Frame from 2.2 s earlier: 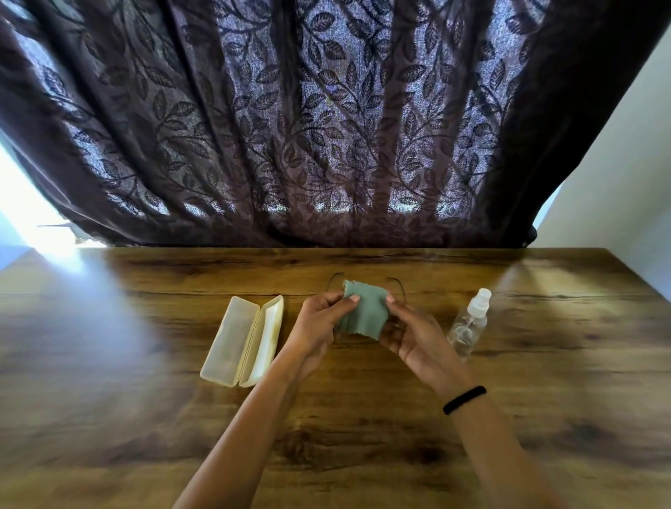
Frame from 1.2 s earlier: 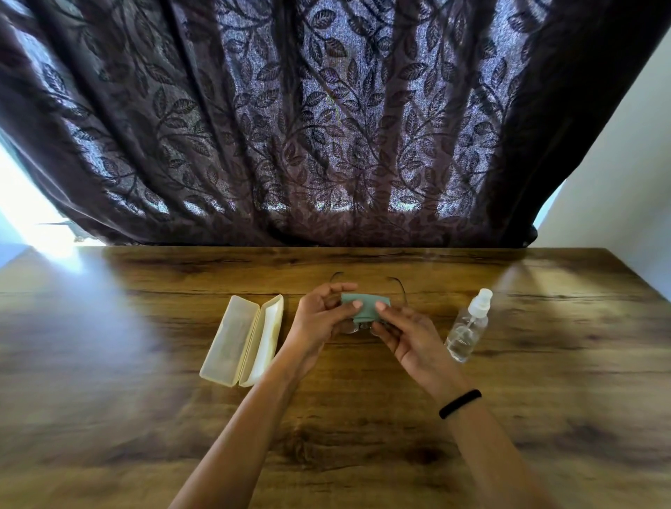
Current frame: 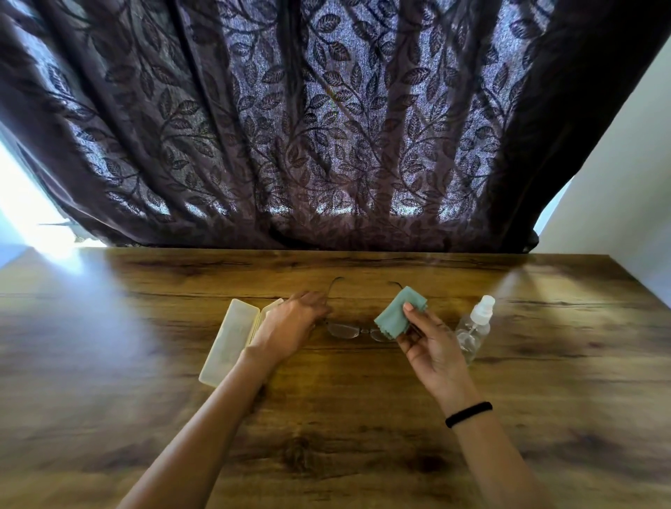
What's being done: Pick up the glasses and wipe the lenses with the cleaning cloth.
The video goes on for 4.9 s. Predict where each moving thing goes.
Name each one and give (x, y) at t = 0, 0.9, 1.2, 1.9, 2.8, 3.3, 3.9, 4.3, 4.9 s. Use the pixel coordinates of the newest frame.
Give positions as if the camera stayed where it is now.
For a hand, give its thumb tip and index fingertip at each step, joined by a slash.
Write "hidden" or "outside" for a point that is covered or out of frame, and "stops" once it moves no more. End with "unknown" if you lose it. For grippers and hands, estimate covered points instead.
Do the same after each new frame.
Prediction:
green cleaning cloth: (399, 312) (400, 317) (398, 310) (366, 238) (343, 245) (376, 226) (334, 244) (376, 230) (407, 218)
clear-framed glasses: (364, 330) (378, 307) (389, 272) (400, 214) (400, 204) (387, 201) (384, 200) stops
left hand: (318, 317)/(336, 303) (322, 319)/(336, 300) (329, 283)/(335, 276) (337, 252)/(337, 239) (331, 244)/(336, 232) (326, 245)/(325, 229) (321, 244)/(325, 229) (317, 239)/(314, 229) (322, 240)/(318, 228)
right hand: (405, 309)/(402, 299) (409, 313)/(406, 302) (411, 301)/(407, 293) (368, 245)/(370, 226) (353, 260)/(348, 237) (384, 235)/(383, 211) (341, 258)/(332, 235) (386, 241)/(381, 217) (408, 227)/(412, 206)

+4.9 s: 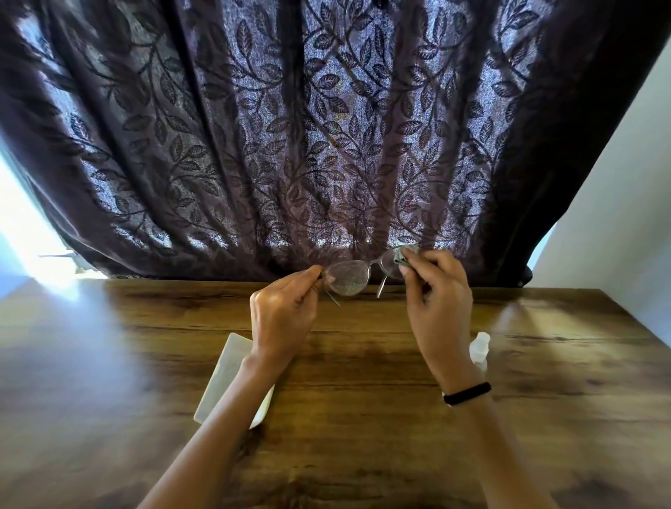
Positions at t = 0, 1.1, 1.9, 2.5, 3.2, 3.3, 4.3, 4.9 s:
green cleaning cloth: (402, 257) (374, 269) (378, 269) (432, 278) (420, 302) (421, 302) (390, 284) (397, 299)
clear-framed glasses: (373, 267) (372, 267) (373, 263) (371, 268) (354, 271) (347, 271) (345, 313) (359, 302)
left hand: (320, 277)/(317, 265) (317, 270)/(316, 259) (319, 269)/(314, 254) (308, 269)/(308, 253) (301, 279)/(294, 262) (299, 284)/(295, 266) (373, 292)/(369, 282) (341, 283)/(336, 272)
right hand: (403, 266)/(407, 245) (386, 281)/(382, 253) (391, 279)/(388, 253) (438, 268)/(436, 254) (417, 277)/(412, 270) (415, 273)/(413, 269) (395, 295)/(390, 281) (385, 287)/(399, 275)

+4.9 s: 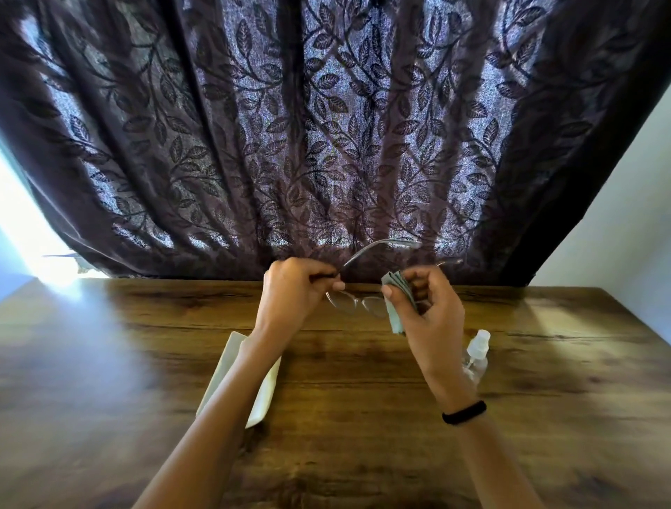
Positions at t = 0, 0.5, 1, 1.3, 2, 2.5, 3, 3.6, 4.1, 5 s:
green cleaning cloth: (397, 297) (374, 291) (356, 282) (355, 293) (341, 261) (359, 268) (352, 255) (357, 274) (338, 262) (412, 256)
clear-framed glasses: (360, 300) (367, 275) (370, 269) (367, 266) (368, 251) (368, 253) (371, 247) (371, 253) (365, 245) (364, 252)
left hand: (342, 281)/(337, 271) (323, 277)/(322, 262) (326, 274)/(325, 263) (319, 275)/(324, 260) (317, 270)/(320, 257) (319, 261)/(315, 252) stops
right hand: (385, 285)/(399, 273) (365, 280)/(367, 267) (352, 283)/(350, 269) (342, 286)/(333, 266) (346, 282)/(328, 258) (369, 289)/(348, 265) (355, 283)/(344, 247) (347, 283)/(353, 271) (332, 289)/(329, 254) (421, 257)/(420, 233)

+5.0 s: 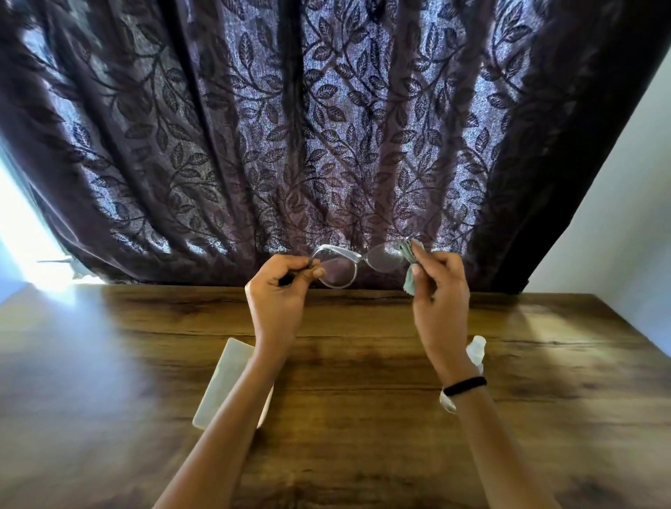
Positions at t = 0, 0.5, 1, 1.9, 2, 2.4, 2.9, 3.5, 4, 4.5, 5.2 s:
green cleaning cloth: (409, 263) (391, 261) (385, 256) (390, 255) (388, 256) (397, 269) (387, 253) (395, 250) (396, 259) (393, 259) (403, 257)
right hand: (417, 264)/(417, 240) (388, 287)/(383, 255) (378, 280)/(372, 248) (384, 277)/(376, 247) (385, 280)/(374, 248) (388, 277)/(393, 255) (379, 279)/(375, 248) (382, 274)/(384, 243) (386, 272)/(385, 257) (385, 275)/(381, 253) (396, 276)/(401, 252)

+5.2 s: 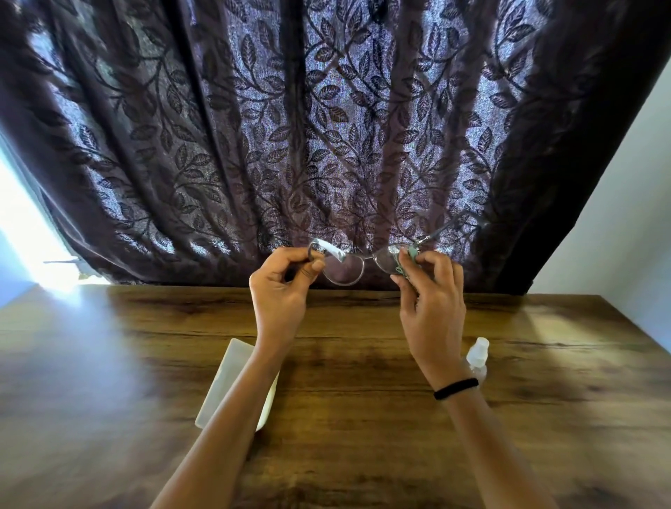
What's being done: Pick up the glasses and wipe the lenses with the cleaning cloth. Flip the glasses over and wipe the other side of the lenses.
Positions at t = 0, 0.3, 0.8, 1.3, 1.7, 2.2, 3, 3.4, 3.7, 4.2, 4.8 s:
green cleaning cloth: (406, 258) (403, 262) (389, 299) (392, 347) (406, 335) (405, 290) (399, 292) (400, 292) (403, 292) (410, 293) (411, 291)
clear-framed glasses: (369, 260) (371, 262) (360, 268) (353, 259) (350, 274) (350, 290) (354, 291) (357, 294) (359, 293) (366, 297) (364, 307)
left hand: (319, 259)/(320, 252) (321, 262)/(320, 254) (310, 262)/(309, 252) (305, 262)/(302, 251) (301, 271)/(298, 260) (306, 279)/(302, 269) (308, 278)/(306, 269) (309, 278)/(313, 270) (311, 275)/(313, 263) (318, 287)/(322, 273) (329, 296)/(328, 281)
right hand: (399, 277)/(403, 253) (403, 280)/(397, 264) (390, 297)/(385, 286) (384, 351)/(381, 335) (405, 317)/(414, 305) (411, 298)/(412, 263) (400, 292)/(404, 262) (400, 284)/(412, 259) (402, 284)/(424, 251) (410, 288)/(430, 268) (414, 285)/(436, 266)

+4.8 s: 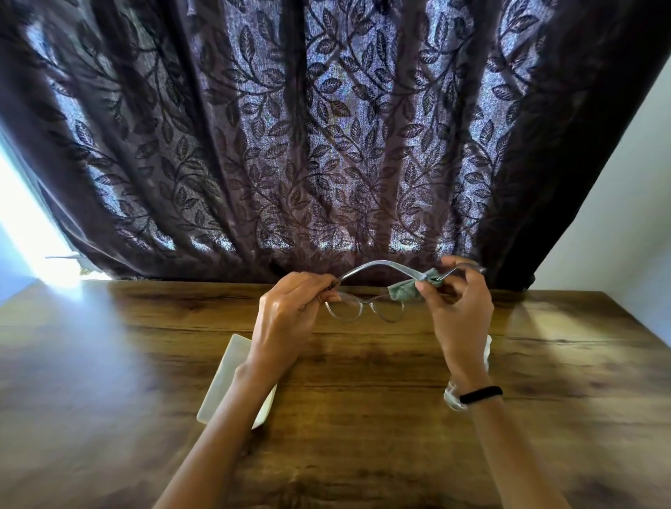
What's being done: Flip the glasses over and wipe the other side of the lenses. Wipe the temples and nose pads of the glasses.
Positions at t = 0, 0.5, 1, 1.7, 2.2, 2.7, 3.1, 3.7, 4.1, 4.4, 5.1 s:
green cleaning cloth: (413, 287) (435, 272) (452, 260) (409, 289) (412, 286) (434, 267) (436, 273) (396, 376) (392, 389) stops
clear-framed glasses: (366, 302) (363, 307) (366, 313) (365, 296) (359, 302) (362, 304) (356, 312) (346, 310) (349, 324) (332, 358) (351, 370)
left hand: (331, 291)/(330, 276) (328, 293)/(330, 280) (333, 288)/(329, 276) (319, 271)/(317, 257) (326, 279)/(318, 267) (323, 283)/(318, 271) (316, 280)/(310, 269) (300, 281)/(296, 270) (313, 285)/(316, 279) (341, 299)/(346, 295) (353, 319)/(358, 301)
right hand: (416, 281)/(438, 261) (437, 265)/(467, 246) (459, 259)/(488, 240) (415, 287)/(430, 271) (417, 280)/(432, 264) (444, 266)/(464, 244) (453, 266)/(472, 245) (395, 362)/(395, 354) (391, 353)/(394, 340) (376, 298)/(372, 291) (358, 291)/(355, 288)

